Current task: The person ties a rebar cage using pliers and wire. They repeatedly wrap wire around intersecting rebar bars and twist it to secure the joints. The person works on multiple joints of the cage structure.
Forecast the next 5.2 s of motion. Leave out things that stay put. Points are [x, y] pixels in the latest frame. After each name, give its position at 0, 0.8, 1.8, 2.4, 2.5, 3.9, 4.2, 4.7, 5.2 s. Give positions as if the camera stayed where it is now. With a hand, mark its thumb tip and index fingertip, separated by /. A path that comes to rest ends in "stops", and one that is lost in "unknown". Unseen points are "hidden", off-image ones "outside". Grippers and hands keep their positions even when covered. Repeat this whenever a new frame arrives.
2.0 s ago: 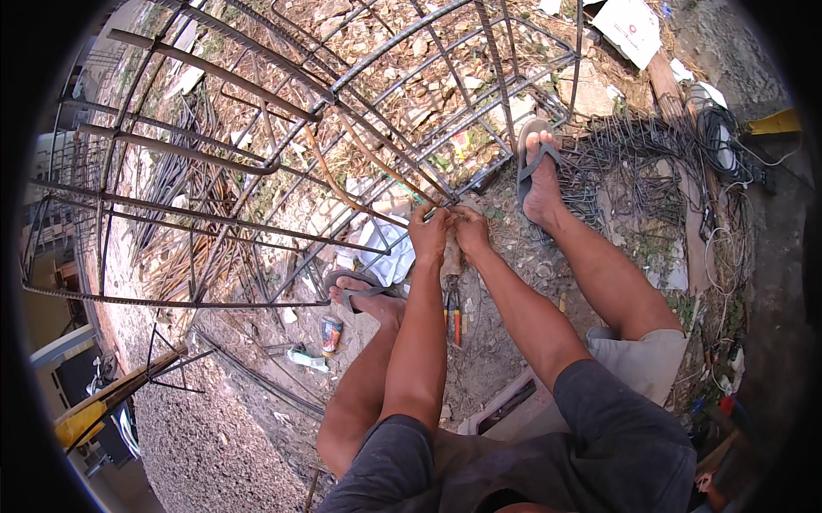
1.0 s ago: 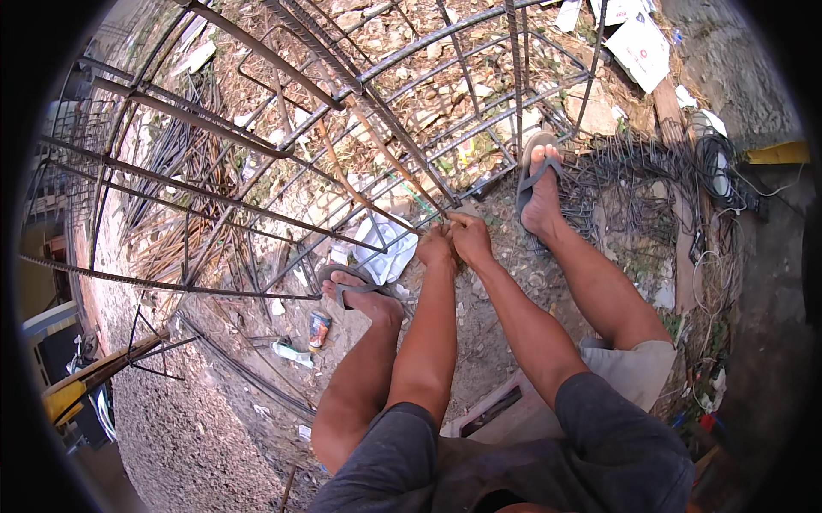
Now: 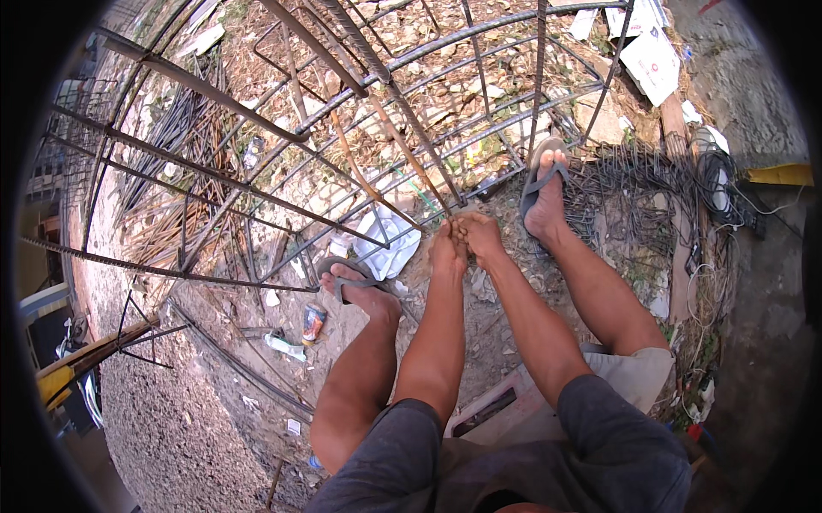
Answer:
orange-handled pliers: hidden hidden hidden hidden hidden hidden [448, 314] [468, 303] [491, 289]
left hand: [444, 219]/[450, 218] [444, 212]/[446, 211] [438, 200]/[450, 201] [451, 212]/[456, 211] [451, 212]/[457, 213] [447, 213]/[453, 213] [452, 214]/[452, 212] [447, 214]/[457, 212] [461, 220]/[453, 208]
right hand: [461, 219]/[454, 218] [460, 220]/[454, 212] [454, 216]/[454, 211] [456, 231]/[456, 228] [455, 237]/[455, 231] [481, 225]/[476, 232] [450, 312]/[461, 320] [435, 318]/[456, 311] [484, 294]/[488, 291]

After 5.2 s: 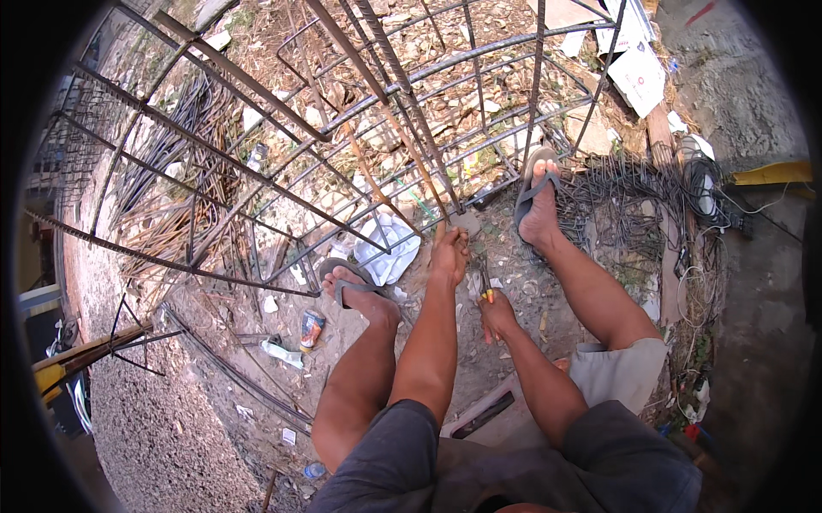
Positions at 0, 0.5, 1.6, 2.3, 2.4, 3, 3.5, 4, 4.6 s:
orange-handled pliers: [487, 292] [484, 244] [479, 259] [489, 250] [495, 247] [492, 239] [491, 246] [481, 260] [485, 256]
left hand: [454, 229]/[446, 219] [461, 235]/[442, 221] [472, 229]/[479, 237] [479, 216]/[479, 226] [476, 213]/[479, 221] [467, 220]/[476, 226] [465, 214]/[476, 228] [466, 219]/[474, 232] [472, 222]/[474, 233]
right hand: [478, 300]/[482, 297] [492, 258]/[481, 235] [480, 276]/[487, 266] [498, 267]/[503, 257] [503, 256]/[507, 250] [494, 259]/[505, 259] [495, 279]/[506, 261] [477, 278]/[477, 289] [478, 278]/[480, 284]

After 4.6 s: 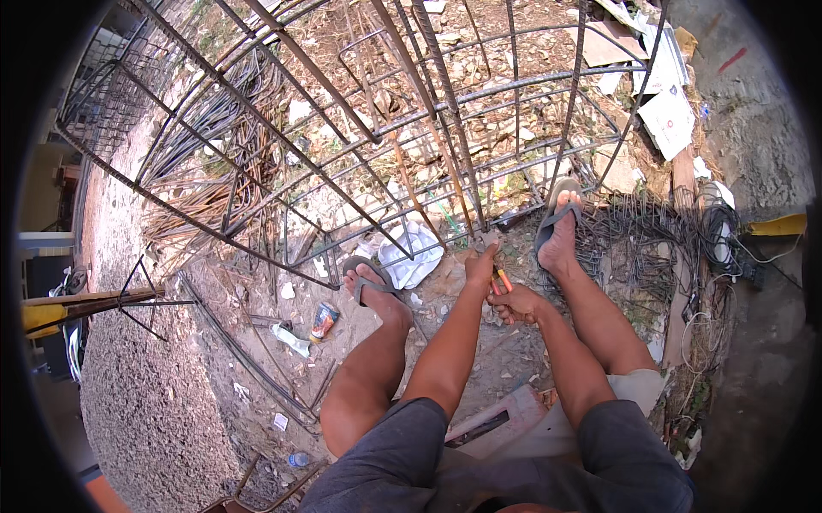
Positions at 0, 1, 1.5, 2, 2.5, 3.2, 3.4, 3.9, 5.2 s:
orange-handled pliers: [498, 277] [484, 294] [476, 302] [470, 302] [463, 315] [462, 348] stops
rebar cage: [408, 135] [408, 135] [408, 135] [408, 135] [408, 135] [408, 135] [408, 135] [365, 94] [393, 123]
thin tie wire: [483, 245] [473, 246] [462, 253] [453, 265] [426, 313] [445, 325] [510, 320] [526, 305] [507, 285]
left hand: [489, 243]/[490, 254] [486, 242]/[464, 251] [473, 252]/[473, 260] [464, 267]/[461, 268] [424, 304]/[418, 307] [433, 315]/[437, 305] [331, 220]/[322, 210] [306, 152]/[277, 157] [387, 224]/[393, 221]
right hand: [489, 297]/[491, 302] [474, 299]/[474, 303] [467, 309]/[464, 312] [464, 310]/[461, 302] [461, 335]/[459, 328] [462, 338]/[451, 333] [524, 326]/[503, 322] [540, 307]/[521, 305] [522, 285]/[503, 285]

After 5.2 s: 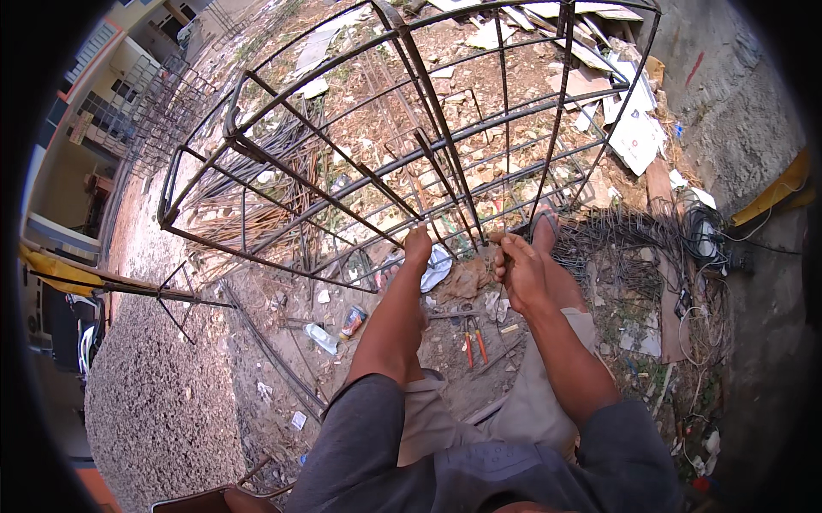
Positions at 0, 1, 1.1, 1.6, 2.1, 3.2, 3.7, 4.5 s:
thin tie wire: [496, 239] [480, 234] [479, 234] [477, 233] [473, 229] [474, 228] [470, 226] [466, 229]
left hand: [422, 227]/[427, 228] [473, 207]/[465, 208] [473, 207]/[462, 211] [413, 187]/[427, 187] [417, 171]/[430, 169] [418, 158]/[428, 157] stops
right hand: [505, 238]/[494, 239] [488, 236]/[478, 238] [484, 236]/[474, 238] [482, 232]/[471, 235] [478, 228]/[468, 233] [479, 228]/[471, 231] [475, 228]/[465, 231] [471, 230]/[462, 233]

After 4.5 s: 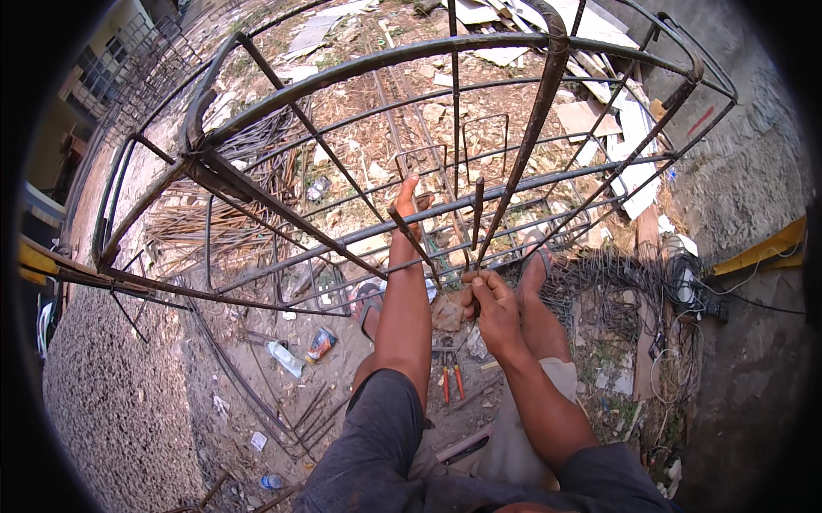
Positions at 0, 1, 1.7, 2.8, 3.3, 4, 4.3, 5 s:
L-shaped rebar rod: hidden [267, 388] [267, 388] [267, 388] [267, 388] [294, 402] [311, 401] [305, 376]
thin tie wire: [470, 276] [473, 282] [448, 320] [443, 331] [434, 331] hidden hidden hidden
left hand: [411, 176]/[417, 176] [392, 189]/[412, 192] [424, 277]/[407, 263] [387, 270]/[372, 260] [376, 272]/[359, 257] [329, 447]/[316, 448] [331, 434]/[333, 435] [335, 413]/[340, 415]
right hand: [476, 279]/[465, 280] [477, 288]/[469, 284] [451, 326]/[448, 323] [446, 335]/[443, 332] [436, 334]/[435, 329] [427, 334]/[426, 332] [413, 338]/[413, 335] [453, 351]/[452, 344]

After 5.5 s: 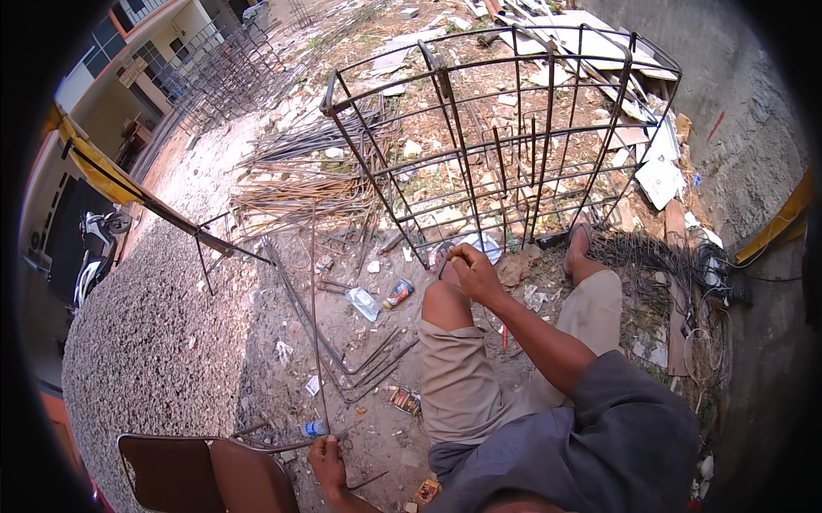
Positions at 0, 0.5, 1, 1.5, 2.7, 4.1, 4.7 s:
L-shaped rebar rod: [316, 346] [396, 318] [422, 350] [448, 348] [470, 370] [493, 255] [540, 219]
left hand: [330, 436]/[338, 443] [364, 458]/[372, 468] [333, 489]/[332, 501] [373, 483]/[378, 491] outside [451, 327]/[452, 327] [504, 229]/[510, 238]
right hand: [452, 260]/[451, 261] [427, 193]/[379, 196] [436, 300]/[432, 307] [466, 273]/[461, 284] [469, 302]/[470, 288] [480, 181]/[476, 195] [525, 217]/[522, 221]

